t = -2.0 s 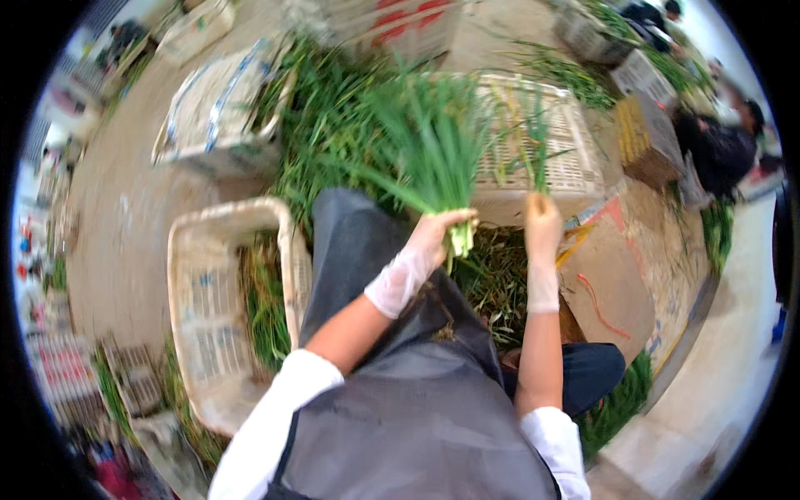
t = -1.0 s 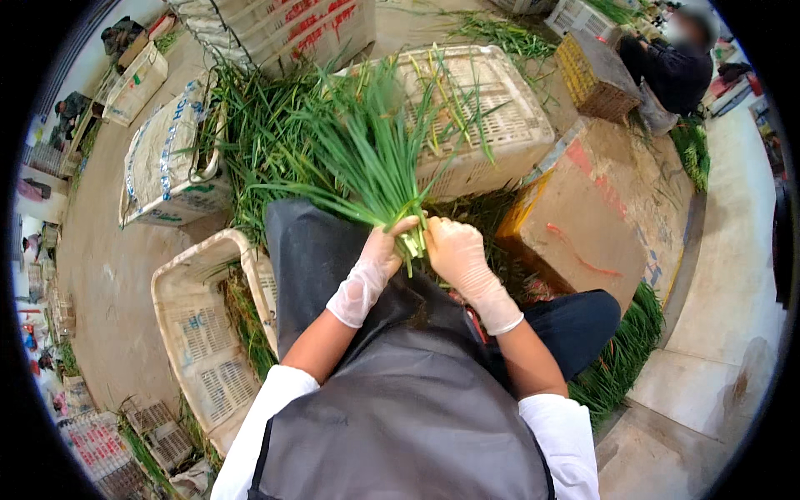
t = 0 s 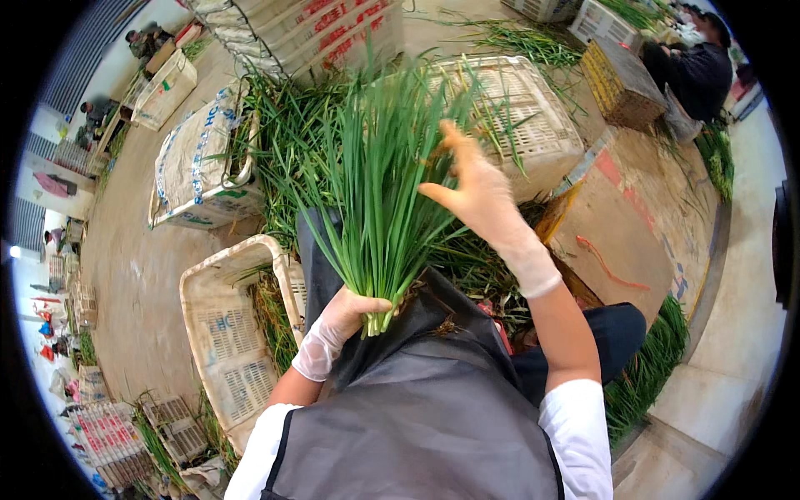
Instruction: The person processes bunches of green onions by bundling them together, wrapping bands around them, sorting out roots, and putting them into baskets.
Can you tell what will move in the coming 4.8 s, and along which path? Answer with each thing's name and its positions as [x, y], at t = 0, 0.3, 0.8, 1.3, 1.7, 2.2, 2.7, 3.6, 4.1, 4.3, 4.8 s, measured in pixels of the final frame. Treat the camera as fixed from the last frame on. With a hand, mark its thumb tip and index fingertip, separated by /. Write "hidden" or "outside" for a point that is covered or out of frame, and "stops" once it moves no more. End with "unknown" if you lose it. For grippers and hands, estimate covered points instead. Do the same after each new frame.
trimmed green onion bunch: [379, 212] [369, 213] [377, 211] [368, 201] [352, 166] [408, 185] [440, 169] [438, 176] [430, 204] [442, 216] [431, 212]
left hand: [388, 304]/[395, 286] [368, 321]/[376, 299] [364, 323]/[377, 309] [353, 317]/[366, 308] [374, 246]/[387, 235] [434, 236]/[447, 236] [474, 275]/[463, 244] [458, 250]/[482, 223] [462, 282]/[473, 261] [470, 298]/[480, 275] [454, 297]/[469, 268]
right hand: [435, 183]/[456, 134] [613, 108]/[600, 96] [472, 166]/[477, 132] [535, 163]/[543, 167] [529, 164]/[522, 166] [450, 257]/[451, 241] [441, 251]/[466, 211] [473, 289]/[507, 235] [492, 253]/[502, 210] [420, 148]/[427, 87] outside

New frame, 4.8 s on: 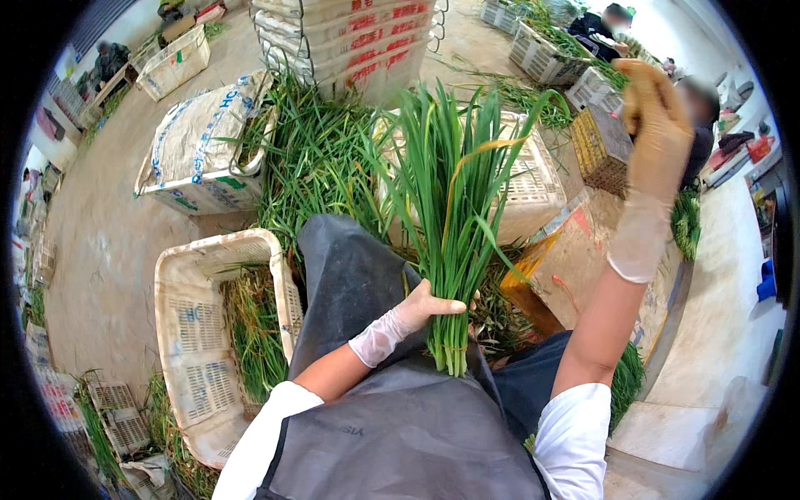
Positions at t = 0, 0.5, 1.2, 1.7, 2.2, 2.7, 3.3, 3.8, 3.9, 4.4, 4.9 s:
trimmed green onion bunch: [450, 231] [450, 237] [464, 253] [472, 244] [467, 219] [446, 214] [421, 183] [433, 191] [441, 191] [482, 211] [479, 220]
left hand: [464, 306]/[473, 285] [461, 303]/[473, 278] [459, 273]/[478, 260] [474, 243]/[503, 248] [470, 228]/[490, 226] [463, 221]/[467, 216] [450, 246]/[458, 212] [466, 264]/[480, 235] [470, 272]/[485, 245] [493, 297]/[491, 267] [496, 298]/[493, 270]
right hand: [618, 70]/[604, 66] [464, 256]/[474, 233] [492, 302]/[493, 288] [520, 288]/[525, 282] [490, 290]/[501, 283] [538, 286]/[536, 280] [437, 298]/[484, 230] [450, 303]/[489, 256] [455, 301]/[491, 262] [516, 293]/[521, 286] [503, 208]/[503, 208]

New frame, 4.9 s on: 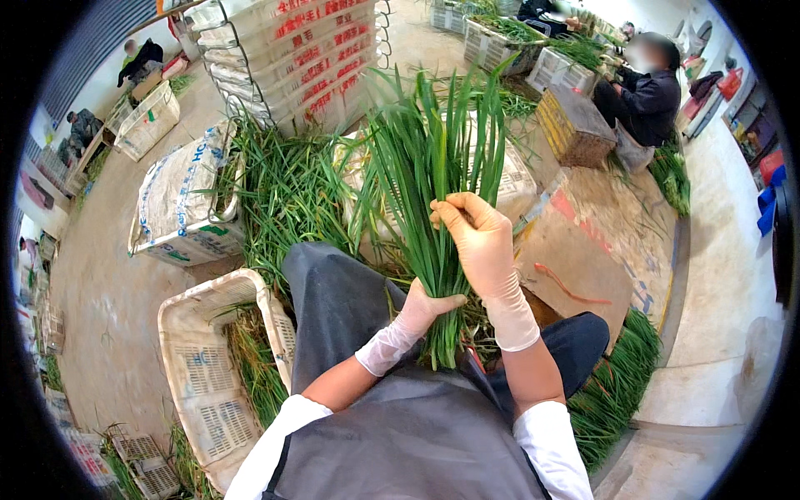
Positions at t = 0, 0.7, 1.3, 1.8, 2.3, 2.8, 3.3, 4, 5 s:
trimmed green onion bunch: [435, 225] [434, 220] [385, 207] [439, 175] [592, 187] [592, 195] [520, 230] [572, 199] [566, 239]
left hand: [466, 298]/[460, 271] [465, 290]/[452, 262] [418, 241]/[428, 230] [469, 194]/[473, 193] [591, 224]/[587, 212] [599, 209]/[591, 168] [532, 232]/[546, 239] [577, 262]/[576, 245] [265, 319]/[265, 310]
right hand: [442, 209]/[444, 209] [438, 190]/[454, 178] [514, 215]/[546, 186] [515, 277]/[540, 246] [560, 226]/[576, 202] [573, 220]/[572, 205] [536, 283]/[510, 278] [555, 274]/[579, 262] [530, 237]/[554, 225]

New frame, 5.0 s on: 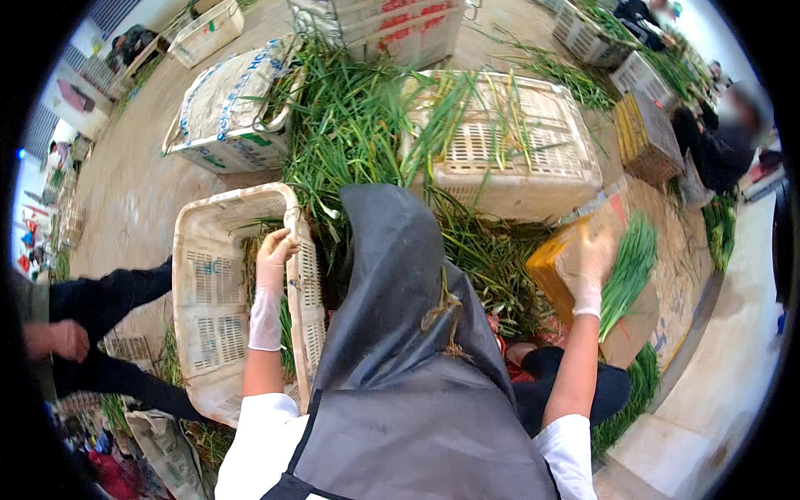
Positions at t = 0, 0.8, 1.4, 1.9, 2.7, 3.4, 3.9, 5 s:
untrimmed green onion bunch with yellow leaves: hidden [291, 285] [301, 275] [302, 278] [275, 286] [264, 292] [266, 279] [425, 166]
left hand: [293, 235]/[296, 226] [268, 298]/[250, 296] [320, 281]/[287, 271] [318, 285]/[288, 270] [273, 309]/[282, 306] [260, 315]/[278, 306] [253, 281]/[267, 273] [315, 213]/[328, 169]
right hand: [587, 233]/[613, 231] [396, 115]/[405, 98] [402, 156]/[402, 152] [398, 155]/[397, 149] [306, 199]/[306, 177] [285, 299]/[273, 266] [258, 242]/[269, 209] [428, 189]/[408, 172]

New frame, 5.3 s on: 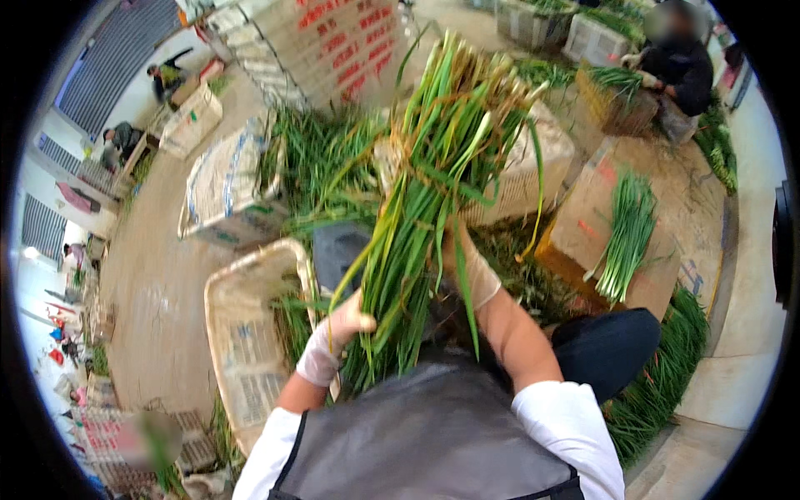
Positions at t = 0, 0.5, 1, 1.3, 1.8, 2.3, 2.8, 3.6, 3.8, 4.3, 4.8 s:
untrimmed green onion bunch with yellow leaves: [425, 206] [482, 231] [542, 205] [506, 222] [448, 201] [357, 281] [360, 279] [352, 287] [348, 291] [363, 294] [361, 288]
left hand: [366, 313]/[384, 275] [376, 324]/[379, 290] [244, 260]/[248, 259] [303, 249]/[281, 213] [406, 315]/[409, 276] [293, 336]/[294, 303] [307, 326]/[297, 280] [287, 338]/[285, 309] [289, 340]/[286, 312] [298, 345]/[299, 312] [297, 328]/[294, 288]
right hand: [433, 208]/[414, 212] [504, 180]/[483, 179] [550, 175]/[529, 165] [539, 193]/[519, 184] [497, 183]/[484, 170] [524, 167]/[516, 177] [381, 258]/[395, 253] [517, 201]/[514, 210] [491, 230]/[503, 223] [475, 176]/[470, 183] [417, 226]/[419, 230]

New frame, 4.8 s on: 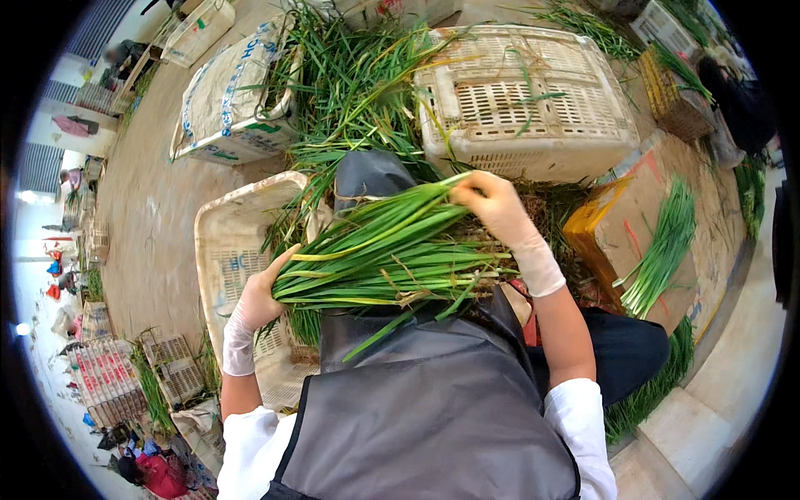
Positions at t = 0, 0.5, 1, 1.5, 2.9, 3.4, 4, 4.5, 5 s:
untrimmed green onion bunch with yellow leaves: [381, 256] [382, 281] [366, 279] [377, 280] [384, 281] [387, 235] [387, 228] [383, 238] [382, 249]
left hand: [299, 292]/[298, 245] [288, 292]/[302, 264] [289, 278]/[304, 246] [284, 288]/[295, 255] [298, 288]/[312, 264] [309, 311]/[319, 286] [337, 331]/[353, 313] [324, 335]/[340, 322] [334, 331]/[358, 318]
right hand: [462, 192]/[462, 194] [461, 223]/[456, 184] [446, 218]/[437, 220] [492, 216]/[492, 194] [461, 206]/[446, 205] [529, 171]/[511, 165] [460, 204]/[454, 195] [556, 165]/[552, 171] [427, 188]/[427, 200]

